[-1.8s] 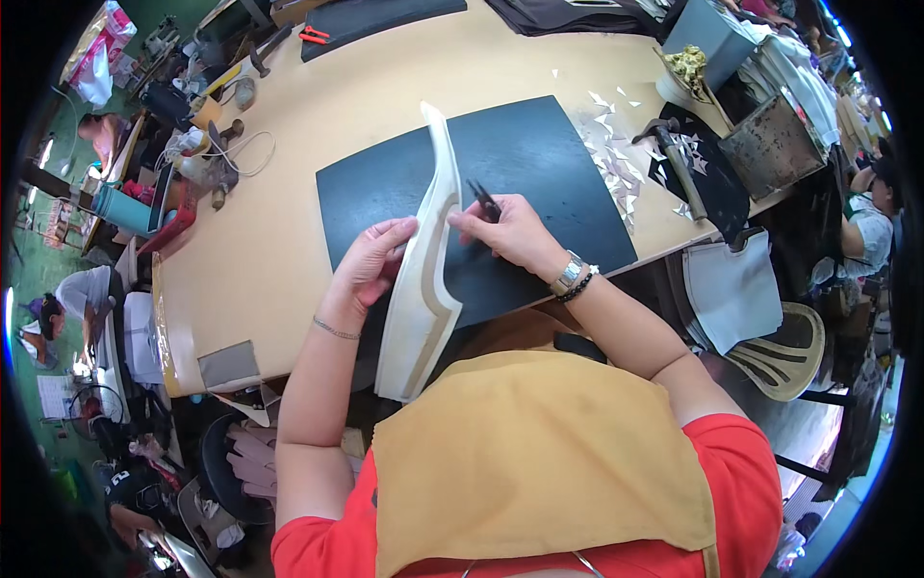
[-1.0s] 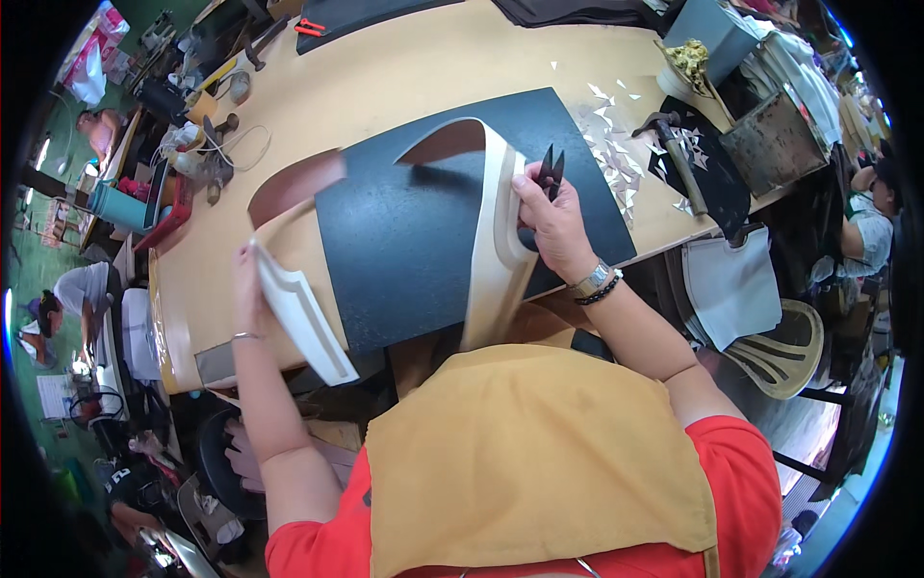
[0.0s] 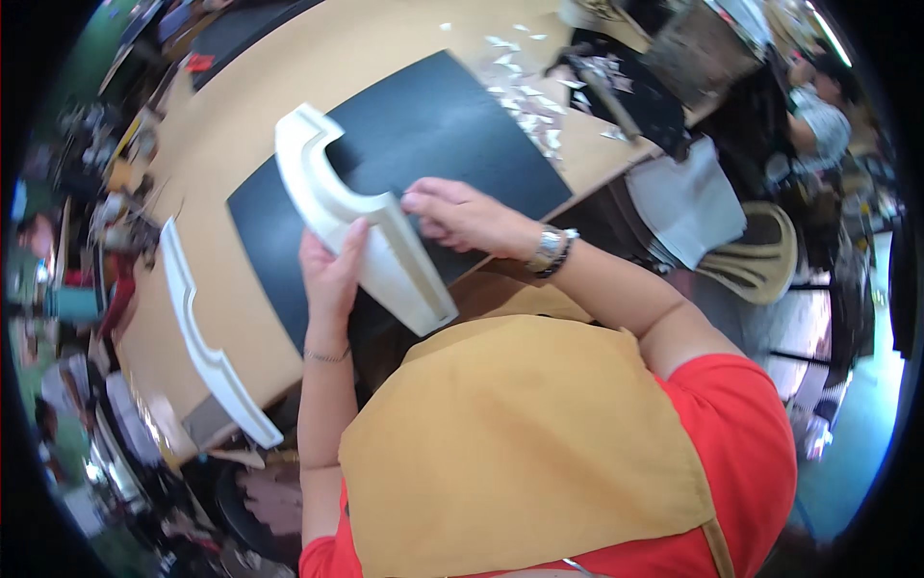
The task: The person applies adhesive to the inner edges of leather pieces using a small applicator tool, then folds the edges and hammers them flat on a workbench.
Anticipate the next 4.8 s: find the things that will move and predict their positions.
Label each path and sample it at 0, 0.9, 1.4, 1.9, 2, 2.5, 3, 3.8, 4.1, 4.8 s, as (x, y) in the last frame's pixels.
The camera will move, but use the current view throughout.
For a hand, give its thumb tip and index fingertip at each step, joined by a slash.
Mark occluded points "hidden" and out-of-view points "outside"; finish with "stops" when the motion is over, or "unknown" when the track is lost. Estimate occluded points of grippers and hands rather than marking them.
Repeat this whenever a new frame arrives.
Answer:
white curved leather piece: (344, 220) (346, 218) (356, 215) (342, 263) (352, 250) (369, 250) (374, 250) (368, 255) (376, 257) (367, 242)
black thread snips: (409, 207) (403, 207) (397, 203) (436, 155) (443, 147) (402, 170) (369, 190) (362, 194) (364, 188) (436, 111)
left hand: (360, 221)/(345, 204) (365, 222)/(352, 205) (377, 226)/(363, 207) (285, 221)/(305, 193) (304, 210)/(316, 187) (349, 215)/(340, 196) (346, 209)/(340, 191) (336, 206)/(328, 192) (344, 207)/(336, 194) (319, 208)/(334, 186)
right hand: (405, 198)/(407, 215) (404, 204)/(412, 236) (397, 200)/(393, 231) (430, 213)/(430, 225) (446, 158)/(437, 158) (414, 164)/(402, 176) (371, 187)/(375, 218) (366, 193)/(369, 225) (369, 189)/(363, 220) (410, 125)/(428, 98)

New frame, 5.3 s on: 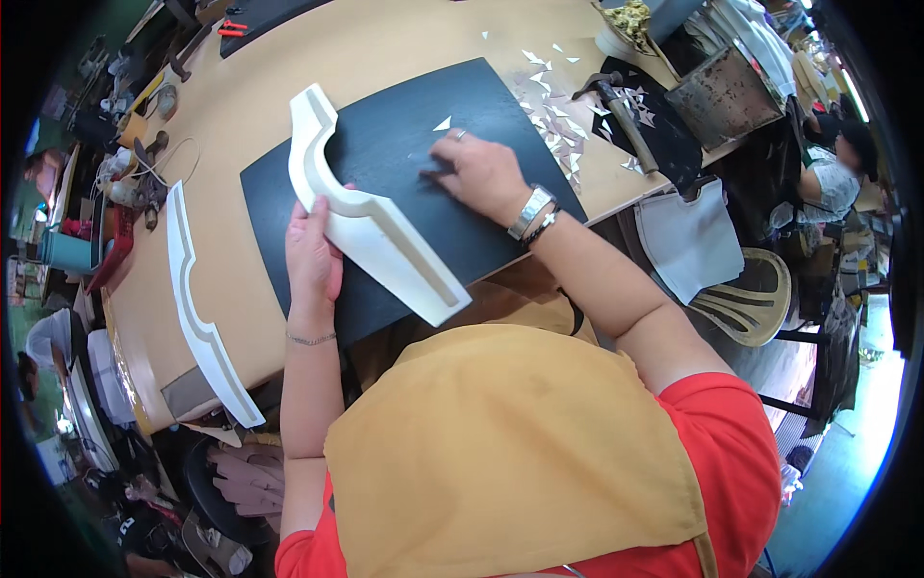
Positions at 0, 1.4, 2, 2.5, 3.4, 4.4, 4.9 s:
white curved leather piece: (341, 210) (373, 193) (381, 198) stops
black thread snips: (437, 171) hidden (423, 215) (422, 213) (440, 204) (420, 205) (415, 200)
left hand: (318, 195)/(323, 179) (392, 214)/(385, 192) (403, 227)/(393, 196) stops
right hand: (426, 169)/(439, 154) (525, 99)/(527, 108) (424, 207)/(442, 237) (422, 208)/(442, 236) (430, 199)/(451, 226) (419, 198)/(442, 225) (415, 194)/(439, 221)

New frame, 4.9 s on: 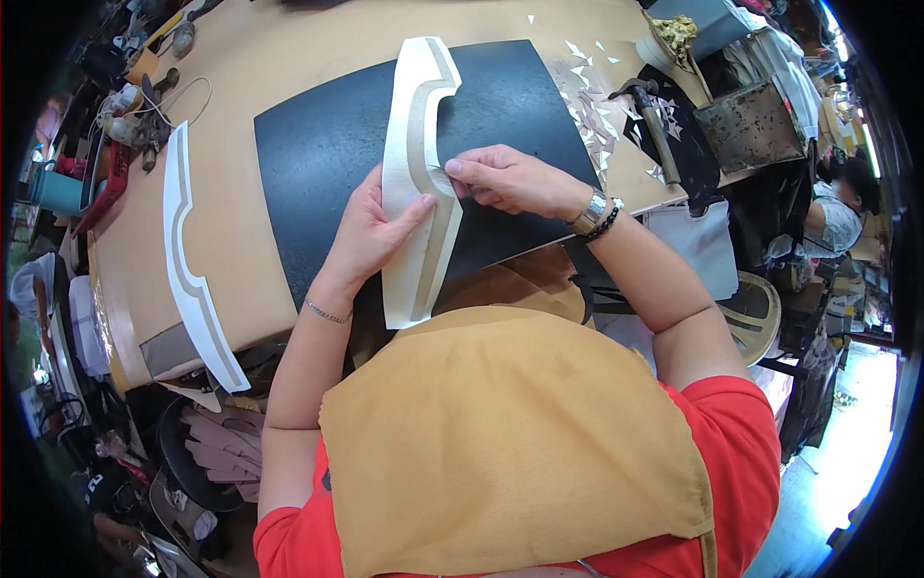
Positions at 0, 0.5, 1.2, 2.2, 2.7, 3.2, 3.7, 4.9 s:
white curved leather piece: (410, 166) (409, 167) (390, 158) (397, 177) (396, 180) (399, 180) (401, 180) (360, 137)
black thread snips: (446, 171) (444, 167) (490, 150) (489, 145) (487, 146) (485, 148) (478, 151) (573, 110)
left hand: (433, 198)/(426, 168) (433, 198)/(427, 168) (406, 112)/(412, 98) (415, 127)/(421, 109) (418, 128)/(426, 109) (418, 128)/(424, 107) (421, 130)/(428, 110) (307, 101)/(314, 84)
right hand: (449, 165)/(468, 196) (450, 160)/(466, 193) (482, 127)/(476, 161) (475, 120)/(475, 157) (480, 129)/(482, 163) (476, 128)/(478, 164) (470, 134)/(476, 169) (558, 107)/(558, 113)

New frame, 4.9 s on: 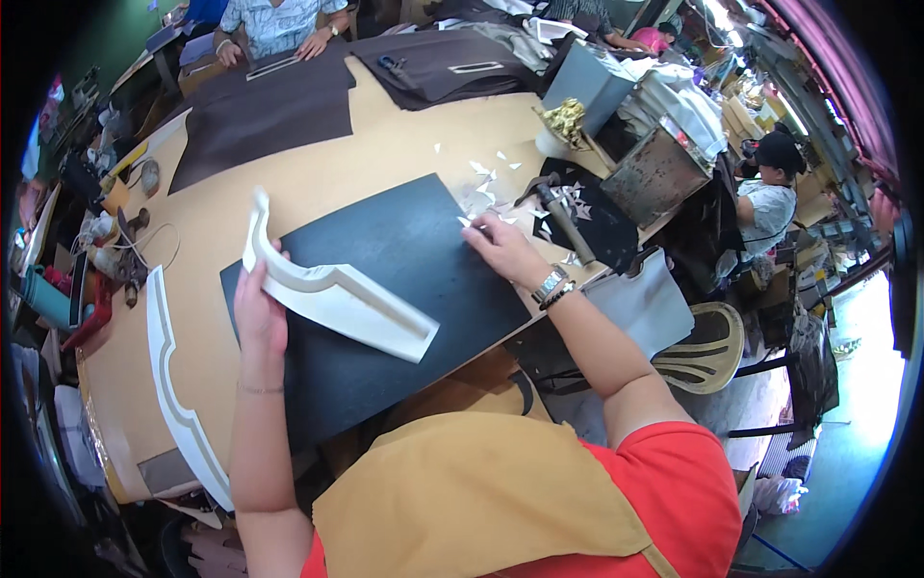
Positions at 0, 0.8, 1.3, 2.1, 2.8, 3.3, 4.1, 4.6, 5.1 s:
white curved leather piece: (310, 289) (407, 361) (394, 343) (391, 349) (383, 354) (365, 364) (371, 357) (381, 351) (393, 345)
black thread snips: (482, 231) (523, 234) stops
wooden-handled hammer: (563, 217) (563, 217) (563, 217) (557, 209) (463, 294) (431, 298) (444, 307) (442, 311) (422, 304)
left hand: (264, 260)/(267, 243) (445, 337)/(433, 303) (430, 302)/(429, 287) (404, 315)/(409, 304) (389, 328)/(392, 319) (381, 363)/(355, 338) (376, 353)/(364, 344) (385, 332)/(376, 318) (387, 330)/(382, 326)
right hand: (468, 233)/(472, 236) (488, 304)/(480, 280) (464, 286)/(457, 277) (553, 228)/(560, 222) (485, 323)/(495, 309) (456, 329)/(464, 315) (467, 333)/(481, 326) (463, 336)/(478, 326) (445, 327)/(456, 308)

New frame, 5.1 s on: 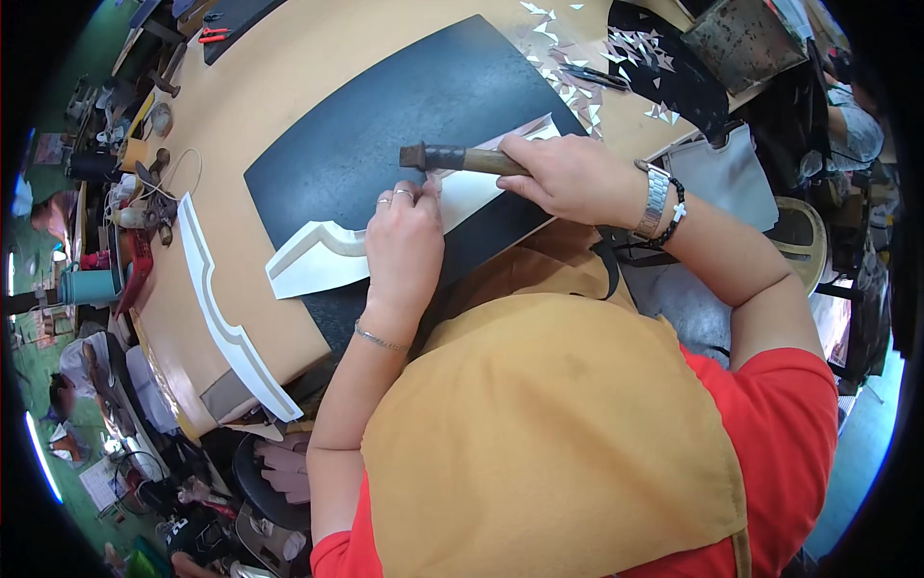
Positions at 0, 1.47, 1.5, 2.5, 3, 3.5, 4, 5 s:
white curved leather piece: (445, 214) (448, 208) (448, 208) (448, 196) (443, 202) (438, 195) (437, 176) (438, 173)
wooden-handled hammer: (474, 160) (484, 165) (487, 158) (487, 153) (482, 179) (483, 155) (478, 152) (462, 150)
left hand: (436, 197)/(429, 193) (439, 204)/(434, 196) (438, 206)/(433, 199) (441, 204)/(434, 197) (434, 210)/(422, 202) (426, 205)/(419, 192) (426, 178)/(412, 165) (412, 189)/(413, 182)
right hand: (506, 187)/(519, 163) (521, 184)/(538, 164) (522, 183)/(540, 163) (525, 182)/(544, 161) (520, 191)/(537, 172) (519, 182)/(539, 165) (512, 177)/(532, 162) (500, 179)/(522, 163)

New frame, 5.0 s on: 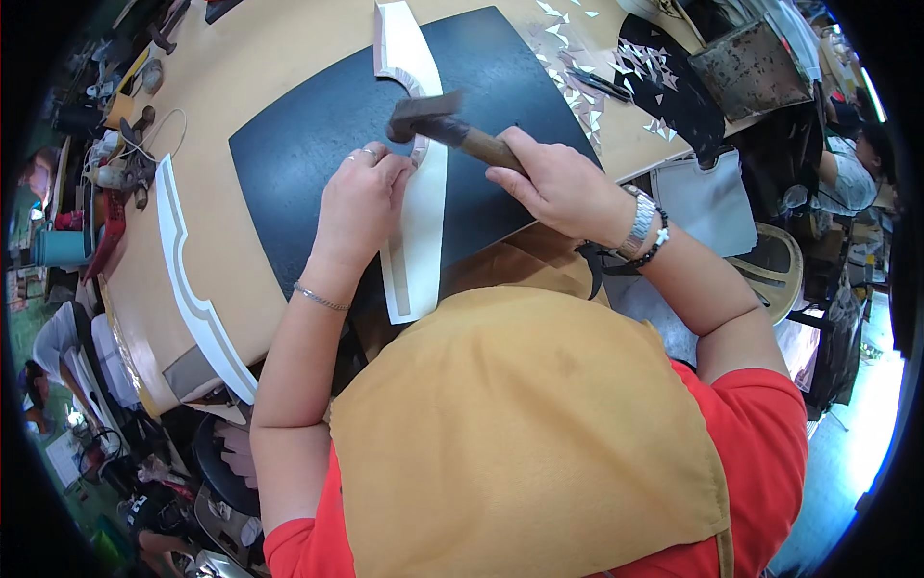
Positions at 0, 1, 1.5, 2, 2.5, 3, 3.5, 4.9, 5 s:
white curved leather piece: (430, 159) (426, 168) (424, 171) (416, 161) (418, 155) (408, 167) (405, 179) (265, 202) (290, 230)
wooden-handled hammer: (465, 137) (460, 151) (422, 167) (419, 161) (398, 170) (367, 175) (355, 240) (671, 55) (671, 55)
left hand: (402, 172)/(404, 165) (386, 190)/(386, 176) (402, 225)/(355, 193) (376, 203)/(360, 180) (374, 197)/(369, 175) (365, 230)/(362, 207) (356, 266)/(353, 246) (213, 199)/(239, 151) (188, 256)/(205, 208)
right hand: (496, 172)/(519, 158) (497, 182)/(520, 169) (475, 188)/(497, 171) (485, 178)/(509, 164) (470, 180)/(494, 162) (449, 179)/(473, 161) (444, 225)/(464, 203) (440, 262)/(436, 255) (480, 233)/(477, 233)

